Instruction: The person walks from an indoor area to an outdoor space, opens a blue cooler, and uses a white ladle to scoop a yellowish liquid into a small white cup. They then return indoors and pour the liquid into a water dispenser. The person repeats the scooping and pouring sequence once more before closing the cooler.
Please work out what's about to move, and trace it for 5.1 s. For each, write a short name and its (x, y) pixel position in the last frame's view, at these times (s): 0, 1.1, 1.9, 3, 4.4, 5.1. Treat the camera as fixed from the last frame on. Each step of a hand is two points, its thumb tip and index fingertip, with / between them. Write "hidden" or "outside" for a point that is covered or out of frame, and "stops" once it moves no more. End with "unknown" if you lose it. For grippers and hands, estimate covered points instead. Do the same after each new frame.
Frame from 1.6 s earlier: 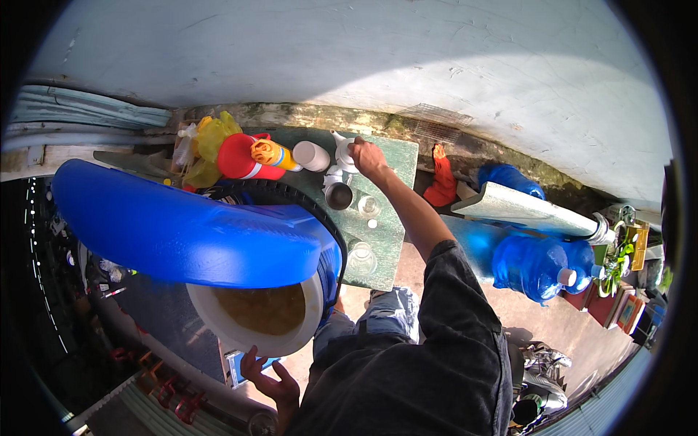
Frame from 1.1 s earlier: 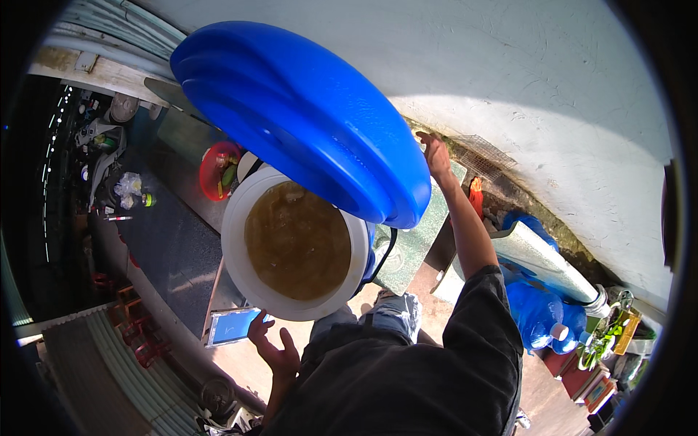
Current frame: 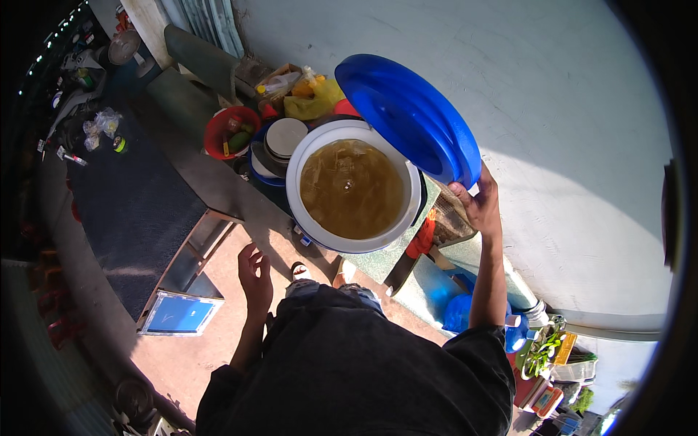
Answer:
white ceramic teapot: hidden hidden (430, 161) (445, 210) (139, 355) (73, 311)
white teapot lid: hidden hidden (431, 160) (449, 210) (138, 354) (72, 309)
blue cooler lid: (409, 120) (418, 122) (325, 191) (347, 174) hidden hidden
left hand: (267, 257)/(256, 243) (291, 233)/(283, 215) (302, 219)/(280, 198) (294, 336)/(261, 335) (229, 425)/(237, 426) (86, 372)/(86, 374)
right hand: (447, 186)/(458, 157) (448, 190)/(466, 168) (432, 212)/(436, 201) (449, 223)/(442, 231) (142, 354)/(146, 353) (72, 312)/(76, 314)

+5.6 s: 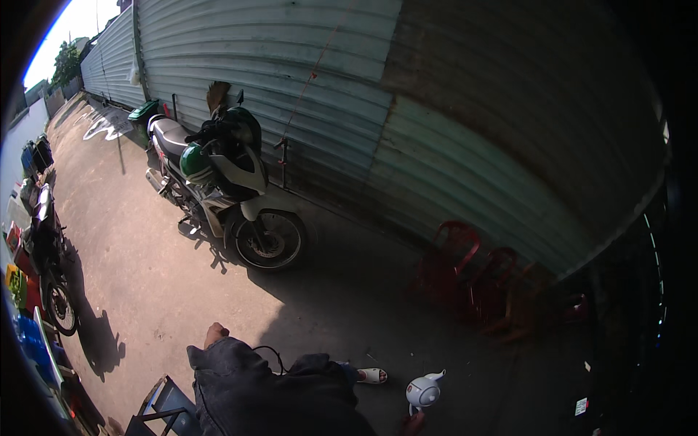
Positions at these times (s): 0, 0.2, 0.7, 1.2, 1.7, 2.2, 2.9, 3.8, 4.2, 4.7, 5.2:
white ceramic teapot: (423, 392) (435, 405) (489, 432) (559, 390) (584, 372) (603, 334) (607, 285) (594, 223) (587, 201) (575, 181) (562, 166)
white teapot lid: (429, 396) (437, 408) (489, 434) (559, 391) (585, 373) (603, 334) (609, 283) (597, 220) (590, 198) (575, 178) (565, 166)
left hand: (225, 331)/(220, 330) (296, 332)/(290, 331) (548, 340)/(547, 337) (505, 340)/(498, 339) (586, 344)/(585, 342) (609, 329)/(609, 328) (609, 283)/(609, 283) (596, 221)/(596, 221) (590, 200)/(590, 198) (574, 179)/(574, 179) (565, 166)/(565, 167)
right hand: (418, 411)/(411, 413) (430, 421)/(422, 424) outside (560, 398)/(553, 403) (587, 377)/(583, 381) (606, 339)/(603, 344) (610, 288)/(609, 292) (597, 225)/(597, 230) (590, 204)/(589, 209) (577, 183)/(576, 186) (562, 169)/(561, 171)

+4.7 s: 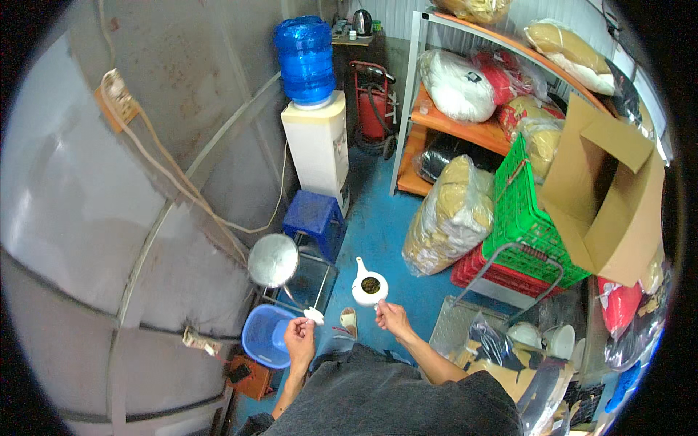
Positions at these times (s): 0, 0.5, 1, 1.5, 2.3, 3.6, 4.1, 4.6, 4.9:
white ceramic teapot: (370, 289) (365, 187) (350, 174) (344, 168) stops
white teapot lid: (314, 316) (280, 252) (283, 234) (286, 226) (291, 236) (293, 236) (293, 238) stops
left hand: (310, 321)/(308, 320) (277, 254)/(276, 258) (282, 235)/(282, 240) (284, 225)/(283, 232) (291, 236)/(290, 243) (293, 235)/(293, 242) (293, 237)/(293, 245) stops
right hand: (380, 299)/(377, 314) (369, 195)/(366, 205) (353, 178)/(352, 187) (346, 171)/(346, 181) (337, 173)/(338, 182) stops

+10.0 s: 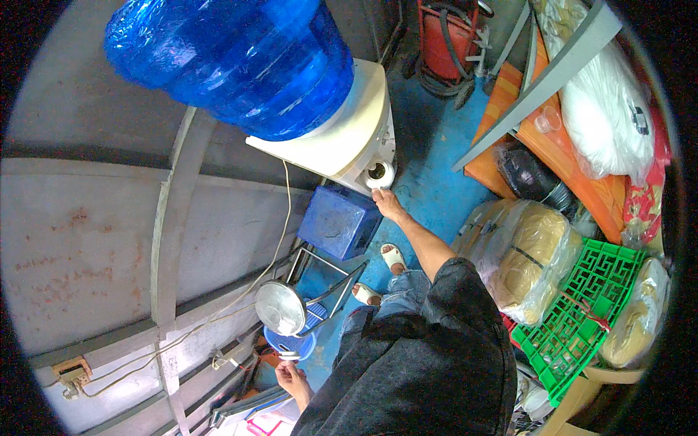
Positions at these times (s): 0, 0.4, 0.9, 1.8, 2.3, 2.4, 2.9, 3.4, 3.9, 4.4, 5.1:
white ceramic teapot: (380, 174) (380, 175) (380, 175) (398, 195) (335, 294) (317, 323) (298, 416) outside outside outside outside
white teapot lid: (289, 355) (290, 356) (291, 357) (301, 353) (314, 340) (307, 354) (293, 425) outside outside outside outside
left hand: (288, 361)/(288, 363) (288, 362)/(289, 364) (290, 362)/(291, 365) (299, 359)/(299, 362) (321, 347)/(313, 342) (314, 360)/(306, 356) (299, 426)/(293, 426) outside outside outside outside
right hand: (373, 188)/(377, 197) (374, 189)/(376, 198) (376, 188)/(377, 199) (404, 212)/(407, 221) (358, 312)/(366, 311) (341, 339)/(350, 336) (312, 419)/(322, 413) outside outside outside outside

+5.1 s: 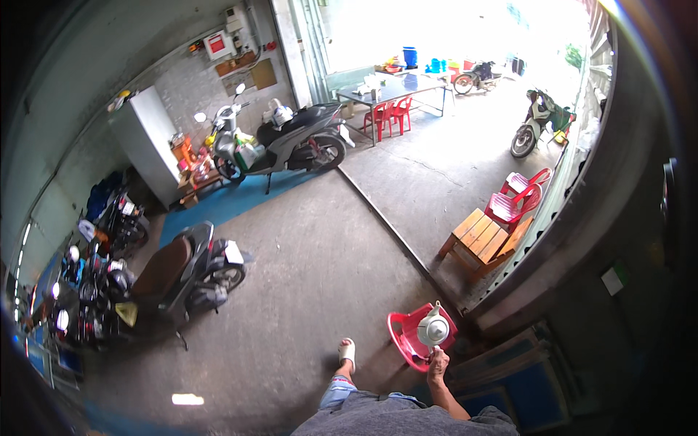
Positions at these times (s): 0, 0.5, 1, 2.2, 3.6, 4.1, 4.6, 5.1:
white ceramic teapot: (433, 330) (430, 261) (441, 183) (473, 115) (492, 89) (484, 80) (465, 67) (446, 61)
white teapot lid: (436, 329) (433, 262) (444, 183) (475, 114) (493, 89) (485, 79) (466, 67) (447, 61)
left hand: (297, 432)/outside (291, 233)/(289, 235) (332, 236)/(329, 237) (395, 136)/(397, 138) (449, 104)/(449, 105) (457, 84)/(456, 86) (449, 87)/(450, 88) (433, 76)/(432, 78)
right hand: (440, 347)/(431, 357) (431, 275)/(420, 282) (444, 192)/(436, 198) (477, 117)/(474, 120) (495, 89)/(493, 91) (487, 80)/(486, 82) (469, 68)/(469, 70) (450, 61)/(450, 63)

